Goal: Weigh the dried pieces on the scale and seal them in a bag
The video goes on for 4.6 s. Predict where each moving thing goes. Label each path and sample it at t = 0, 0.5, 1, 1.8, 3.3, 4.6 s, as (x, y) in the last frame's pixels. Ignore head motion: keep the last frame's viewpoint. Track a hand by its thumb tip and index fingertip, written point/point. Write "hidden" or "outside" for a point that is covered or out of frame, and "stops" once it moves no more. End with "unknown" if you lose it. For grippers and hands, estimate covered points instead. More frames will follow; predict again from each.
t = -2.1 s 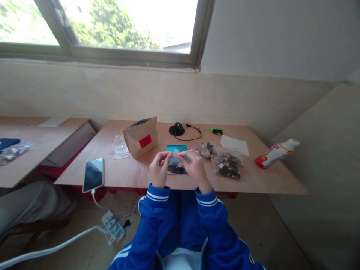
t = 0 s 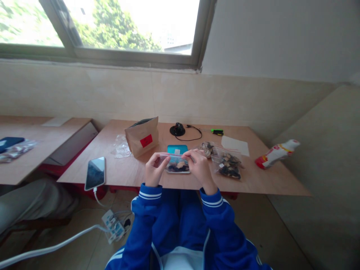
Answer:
clear zip bag of dried pieces: (178, 164) (176, 163) (178, 164) (178, 162) (221, 153) (225, 158)
left hand: (170, 158)/(168, 156) (172, 158)/(171, 157) (171, 158)/(169, 157) (166, 152)/(168, 156) (170, 158)/(174, 158) (138, 159)/(143, 161)
right hand: (183, 155)/(182, 159) (178, 157)/(177, 153) (180, 156)/(178, 158) (185, 154)/(182, 156) (230, 148)/(232, 144) (182, 146)/(182, 144)

